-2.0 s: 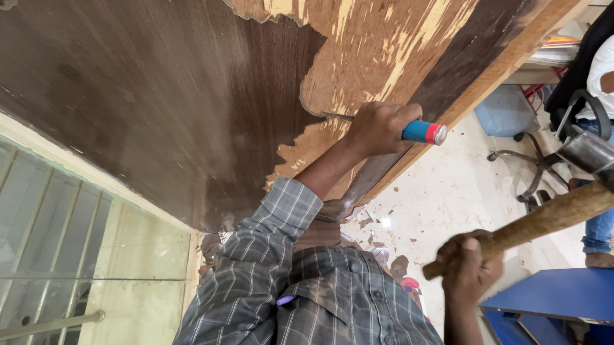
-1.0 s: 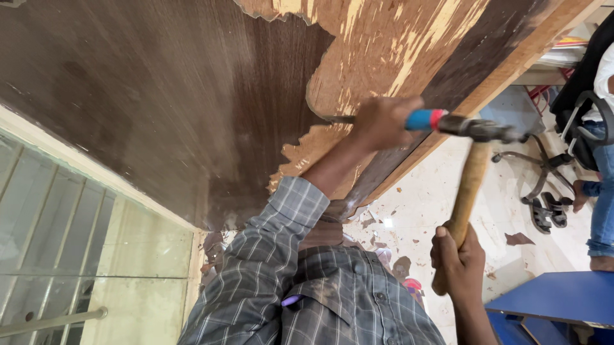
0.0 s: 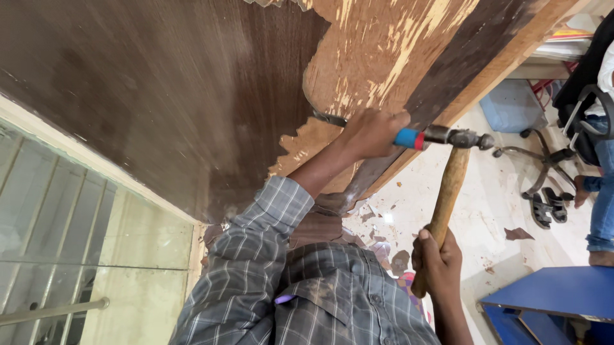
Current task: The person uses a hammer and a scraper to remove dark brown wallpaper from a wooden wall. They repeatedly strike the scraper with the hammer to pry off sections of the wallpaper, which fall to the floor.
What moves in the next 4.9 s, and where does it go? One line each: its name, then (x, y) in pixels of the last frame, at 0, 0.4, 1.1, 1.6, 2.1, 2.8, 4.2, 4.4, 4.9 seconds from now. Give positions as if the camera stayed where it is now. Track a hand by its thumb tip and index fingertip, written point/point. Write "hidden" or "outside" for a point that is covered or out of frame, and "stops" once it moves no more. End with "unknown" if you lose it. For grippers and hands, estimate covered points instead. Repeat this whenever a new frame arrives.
scraper with blue and red handle: (401, 137) (389, 156) (386, 178) (395, 165) (392, 161) (392, 157) (384, 140) stops
wooden-handled hammer: (448, 196) (442, 210) (438, 214) (452, 216) (458, 218) (448, 221) (443, 207) (448, 206) (432, 205)
left hand: (399, 138)/(398, 128) (379, 156)/(385, 146) (378, 172)/(387, 168) (386, 164)/(394, 158) (384, 160)/(391, 152) (388, 159)/(391, 148) (375, 143)/(378, 132) stops
right hand: (426, 232)/(425, 235) (422, 240)/(419, 245) (418, 242)/(416, 248) (429, 244)/(426, 250) (436, 243)/(432, 250) (426, 248)/(423, 251) (422, 235)/(422, 237) (416, 232)/(414, 230) (408, 229)/(409, 232)

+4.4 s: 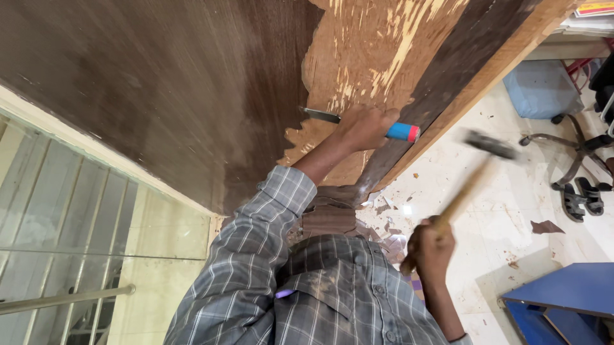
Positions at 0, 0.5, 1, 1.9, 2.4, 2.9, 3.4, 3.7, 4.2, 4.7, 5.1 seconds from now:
scraper with blue and red handle: (393, 130) (394, 131) (391, 126) (384, 125) (371, 129) (374, 154) (370, 137) (369, 133) (368, 128) (355, 145) (359, 156)
wooden-handled hammer: (459, 198) (442, 198) (433, 190) (437, 190) (440, 192) (443, 194) (464, 192) (467, 198) (456, 184) (476, 194) (484, 201)
left hand: (387, 135)/(388, 122) (386, 132)/(389, 119) (387, 132)/(389, 110) (381, 125)/(377, 114) (371, 130)/(368, 117) (377, 161)/(381, 146) (374, 140)/(378, 130) (377, 135)/(373, 127) (374, 131)/(371, 119) (368, 142)/(363, 133) (374, 153)/(366, 146)
right hand: (424, 225)/(423, 222) (416, 221)/(417, 224) (416, 219)/(418, 222) (420, 214)/(422, 216) (419, 216)/(420, 219) (418, 221)/(421, 225) (434, 224)/(436, 225) (416, 218)/(416, 223) (421, 211)/(421, 213) (439, 228)/(437, 231) (440, 230)/(440, 233)

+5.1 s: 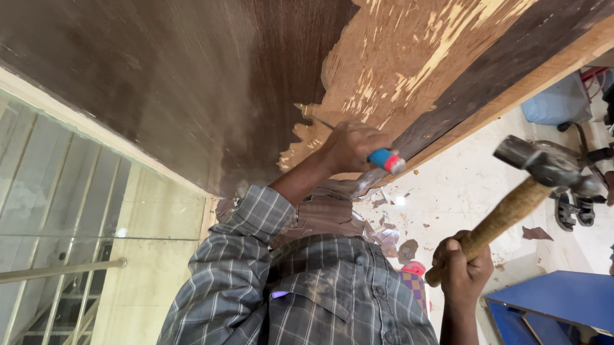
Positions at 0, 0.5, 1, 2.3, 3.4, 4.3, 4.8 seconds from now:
scraper with blue and red handle: (377, 156) (378, 155) (379, 150) (371, 150) (356, 199) (351, 120) (356, 244)
wooden-handled hammer: (504, 216) (462, 212) (439, 215) (422, 206) (380, 209) (402, 175) (378, 236)
left hand: (394, 155)/(386, 147) (396, 153)/(382, 147) (395, 146)/(384, 138) (376, 147)/(372, 136) (360, 196)/(369, 187) (349, 112)/(355, 106) (352, 236)/(359, 233)
right hand: (454, 240)/(453, 244) (433, 239)/(433, 240) (417, 241)/(416, 247) (406, 232)/(409, 238) (376, 235)/(380, 232) (396, 190)/(391, 189) (374, 252)/(384, 232)

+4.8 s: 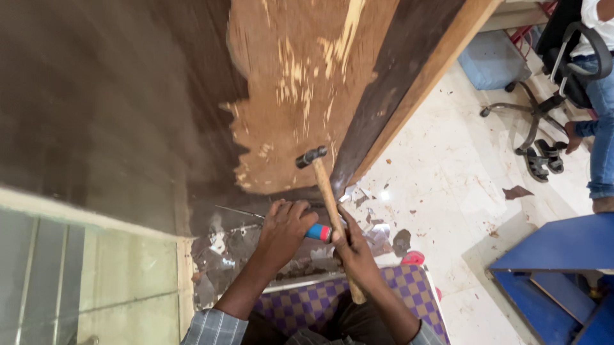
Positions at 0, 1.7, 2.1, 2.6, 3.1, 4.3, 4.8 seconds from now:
scraper with blue and red handle: (312, 231) (225, 252) (224, 250) (260, 285) (266, 321) (225, 302) (234, 308)
wooden-handled hammer: (334, 216) (201, 276) (203, 272) (268, 280) (296, 319) (293, 269) (290, 281)
left hand: (305, 224)/(312, 219) outside outside (260, 290)/(262, 279) (277, 324)/(275, 322) (238, 306)/(231, 298) (241, 314)/(233, 306)
right hand: (333, 233)/(340, 210) (225, 315)/(226, 303) (223, 320)/(222, 302) (271, 321)/(272, 304) (295, 338)/(295, 310) (287, 281)/(288, 278) (291, 311)/(297, 296)

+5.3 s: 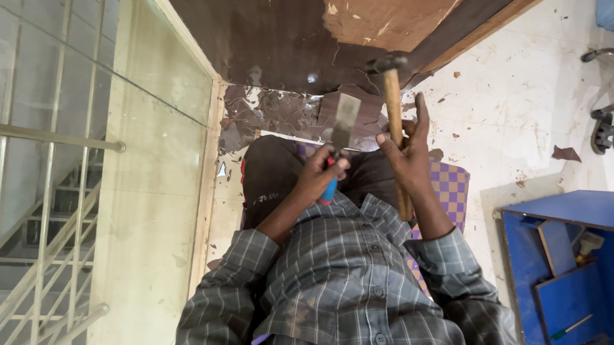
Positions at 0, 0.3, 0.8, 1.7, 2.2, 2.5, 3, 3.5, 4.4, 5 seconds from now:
scraper with blue and red handle: (336, 153) (384, 153) (386, 162) (388, 161) (390, 163) stops
wooden-handled hammer: (395, 129) (402, 129) (398, 144) (399, 133) (403, 135) (406, 136) (404, 137) (407, 142) stops
left hand: (343, 162)/(343, 157) (392, 171)/(385, 152) (391, 151)/(382, 118) (395, 111)/(386, 123) (394, 127)/(393, 123) (405, 130)/(405, 117) (404, 110)/(396, 117) (398, 125)/(393, 121) (384, 130)/(383, 129) (385, 147)/(382, 146)
right hand: (380, 138)/(416, 105) (390, 131)/(389, 130) (392, 142)/(390, 149) (386, 150)/(389, 149) (390, 150)/(392, 149) (390, 149)/(393, 149) (387, 152)/(391, 150) (392, 150)/(395, 146) (392, 151)/(392, 152) (393, 149)/(395, 146)

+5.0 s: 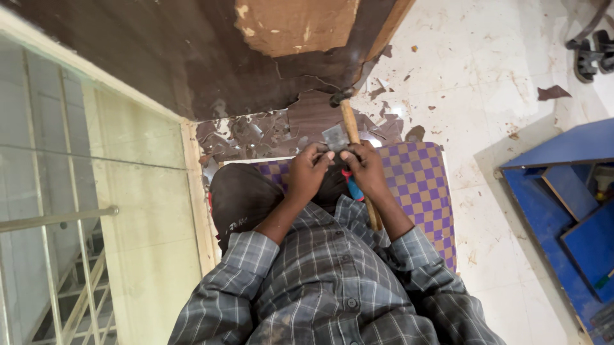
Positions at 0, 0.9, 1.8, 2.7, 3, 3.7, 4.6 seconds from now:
scraper with blue and red handle: (344, 167) (351, 170) (341, 136) (188, 139) (134, 131) (8, 121) hidden
wooden-handled hammer: (356, 144) (371, 154) (346, 123) (316, 145) (347, 70) (312, 114) (239, 91)
left hand: (332, 154)/(330, 153) (360, 137)/(361, 133) (326, 177)/(328, 158) (212, 174)/(200, 146) (168, 155)/(137, 128) (54, 114)/(2, 102) unknown
right hand: (342, 154)/(345, 151) (362, 160)/(361, 165) (354, 106)/(339, 113) (302, 115)/(301, 113) (295, 113)/(294, 111) (286, 123)/(287, 116) (262, 92)/(271, 79)

